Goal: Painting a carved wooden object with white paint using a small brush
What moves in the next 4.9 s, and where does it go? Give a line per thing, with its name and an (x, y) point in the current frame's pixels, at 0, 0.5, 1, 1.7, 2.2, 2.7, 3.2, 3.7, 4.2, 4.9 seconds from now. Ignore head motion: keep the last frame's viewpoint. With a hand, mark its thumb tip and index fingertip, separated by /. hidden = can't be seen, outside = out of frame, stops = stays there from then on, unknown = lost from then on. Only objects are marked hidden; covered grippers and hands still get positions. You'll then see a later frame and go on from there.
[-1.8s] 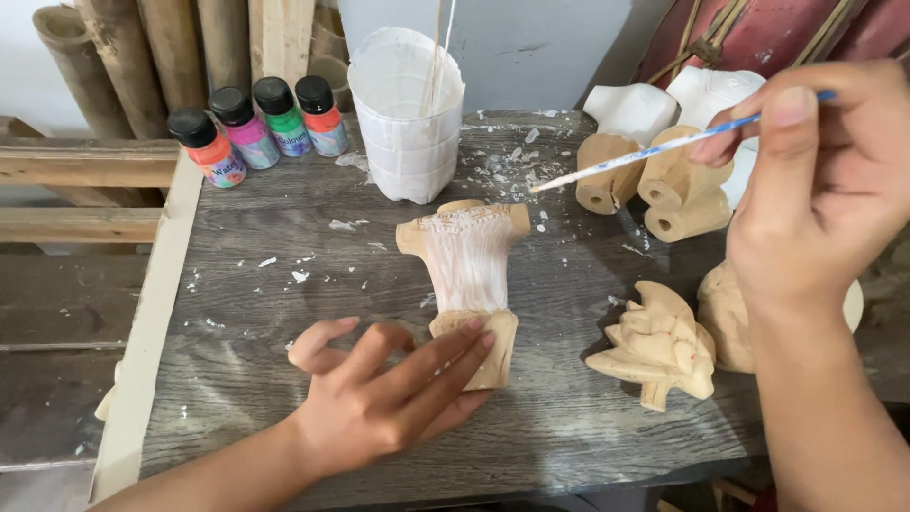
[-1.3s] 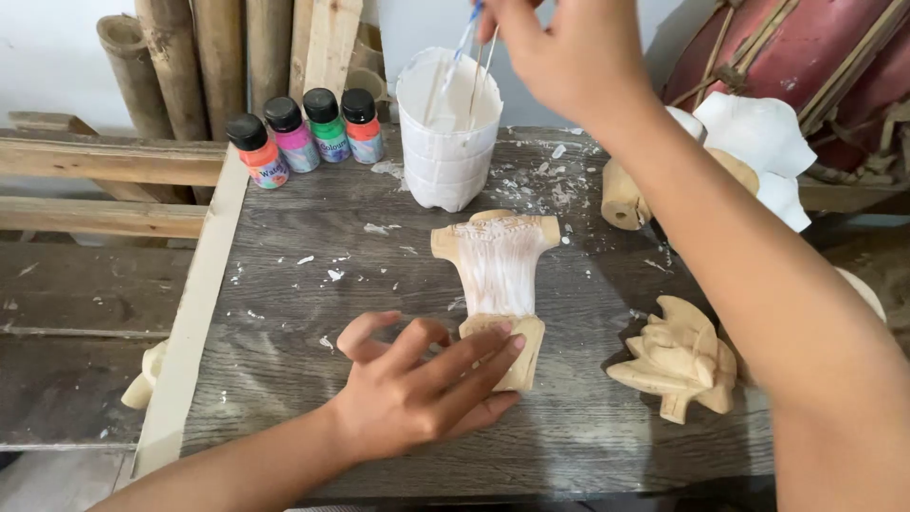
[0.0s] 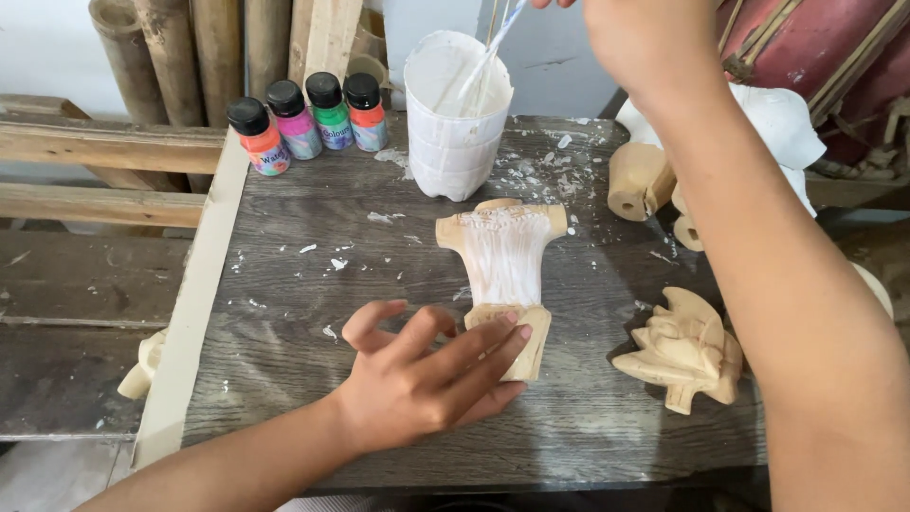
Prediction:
small blue and white paintbrush: hidden hidden (580, 53) (638, 164) (654, 174) (657, 186) (666, 197) (644, 218) (633, 211) (646, 193)

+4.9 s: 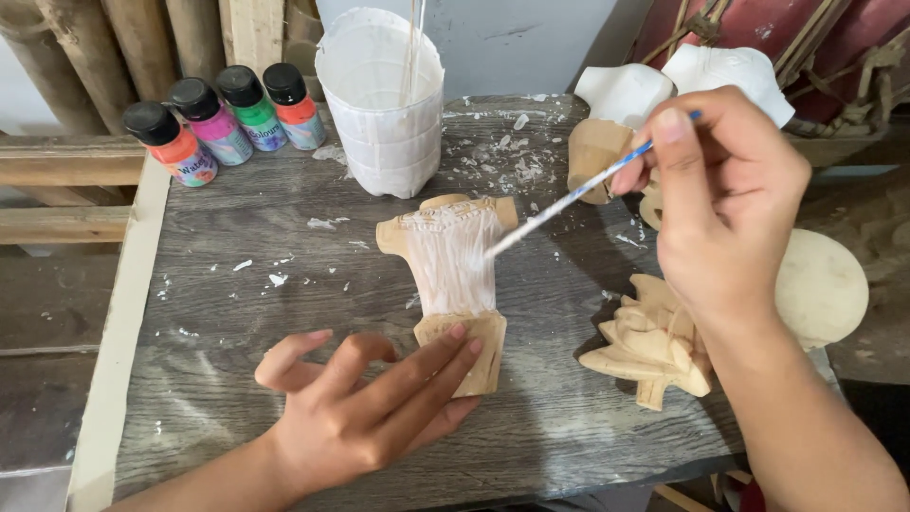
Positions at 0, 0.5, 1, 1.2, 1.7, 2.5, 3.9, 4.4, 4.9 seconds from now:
small blue and white paintbrush: (589, 185) (565, 195) (551, 207) (565, 175) (539, 211) (536, 203) (501, 195) (506, 180) (522, 161)
left hand: (475, 385)/(470, 346) (472, 384)/(471, 345) (470, 383)/(472, 345) (472, 383)/(474, 346) (467, 387)/(474, 351) (461, 387)/(472, 353) (459, 393)/(389, 199) (460, 391)/(398, 210) (462, 389)/(401, 207)
right hand: (663, 111)/(643, 147) (623, 113)/(608, 152) (602, 123)/(593, 159) (627, 96)/(614, 139) (584, 125)/(572, 165) (584, 120)/(576, 156) (531, 119)/(530, 155) (539, 98)/(535, 136) (563, 85)/(557, 120)

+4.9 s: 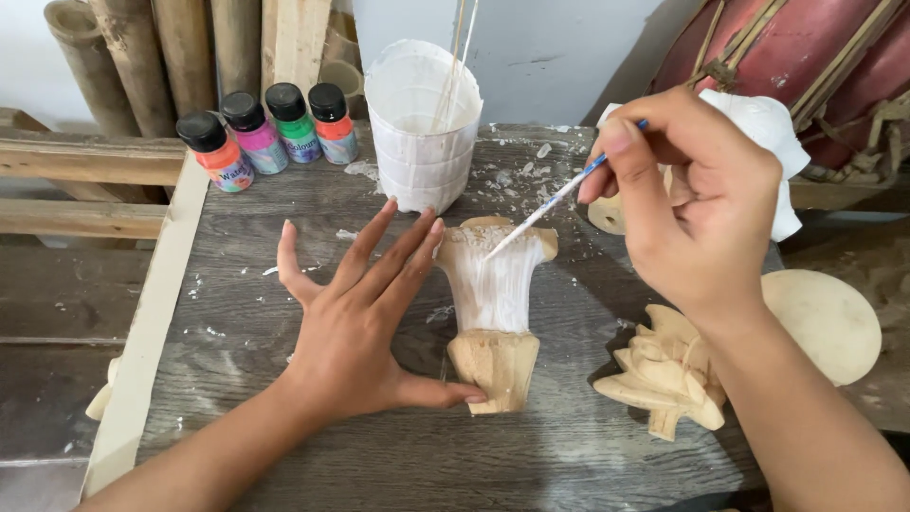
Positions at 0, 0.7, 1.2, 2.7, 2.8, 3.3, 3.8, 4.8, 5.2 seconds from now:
small blue and white paintbrush: (564, 191) (549, 198) (579, 169) (599, 148) (587, 163) (600, 149) (601, 179) (608, 168) (612, 179)
right hand: (610, 125)/(599, 155) (592, 136)/(584, 167) (630, 100)/(614, 135) (657, 73)/(638, 114) (638, 95)/(621, 134) (649, 86)/(636, 125) (643, 107)/(626, 141) (650, 100)/(638, 138) (645, 106)/(637, 138)

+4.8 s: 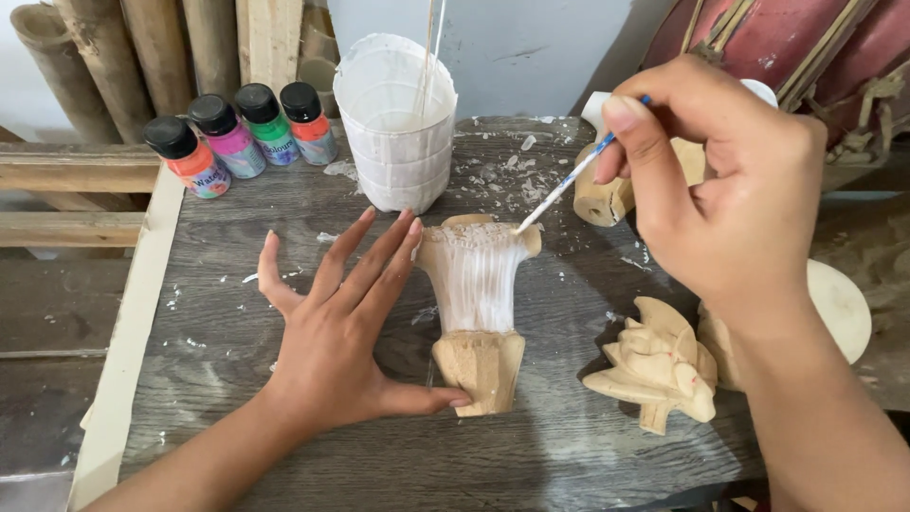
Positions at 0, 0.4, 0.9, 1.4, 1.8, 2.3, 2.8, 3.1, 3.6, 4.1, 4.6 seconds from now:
small blue and white paintbrush: (583, 165) (587, 176) (580, 180) (589, 160) (597, 153) (418, 35) (377, 101) (388, 107) (481, 11) (513, 30) (578, 68)
right hand: (622, 93)/(612, 132) (617, 99)/(611, 132) (607, 111)/(598, 147) (621, 91)/(613, 132) (642, 75)/(630, 117) outside (361, 74)/(382, 105) (370, 62)/(393, 98) outside outside outside/(669, 7)

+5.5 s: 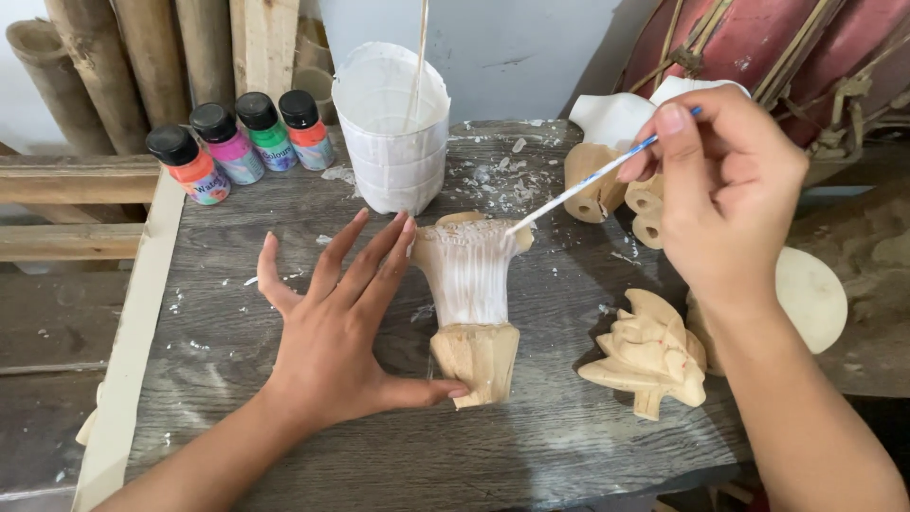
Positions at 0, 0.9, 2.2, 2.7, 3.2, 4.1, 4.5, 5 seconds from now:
small blue and white paintbrush: (601, 172) (615, 207) (624, 203) (633, 194) (604, 244) (611, 182) (618, 186) (627, 192)
right hand: (666, 105)/(648, 137) (672, 161)/(652, 179) (685, 168)/(665, 186) (705, 161)/(676, 173) (654, 228)/(641, 234) (684, 132)/(655, 160) (688, 134)/(661, 162) (694, 149)/(669, 174)

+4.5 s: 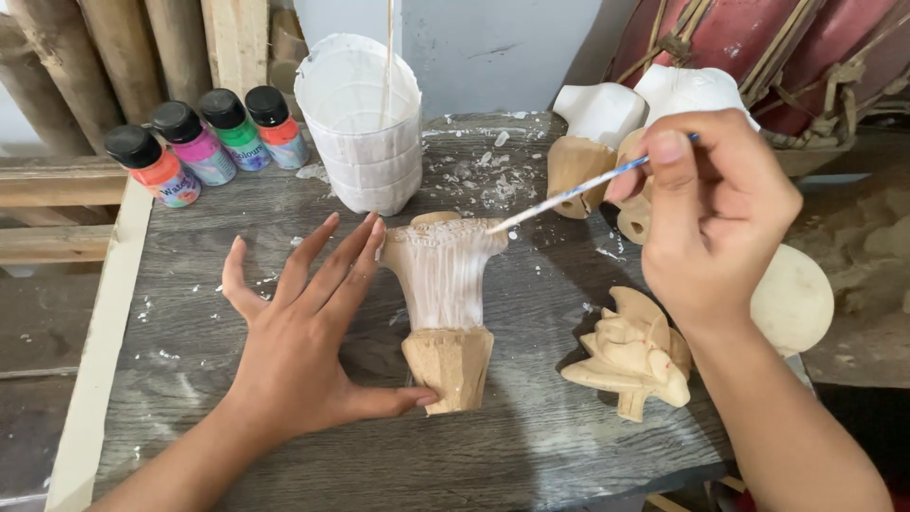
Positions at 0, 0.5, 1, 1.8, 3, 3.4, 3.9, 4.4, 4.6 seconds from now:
small blue and white paintbrush: (591, 183) (602, 190) (604, 184) (595, 193) (581, 211) (599, 192) (584, 227) (606, 203) (568, 232)
right hand: (662, 128)/(636, 158) (669, 144)/(645, 171) (673, 142)/(645, 171) (665, 151)/(640, 177) (660, 188)/(638, 193) (674, 174)/(648, 185) (653, 185)/(633, 203) (680, 166)/(650, 186) (632, 187)/(612, 203)

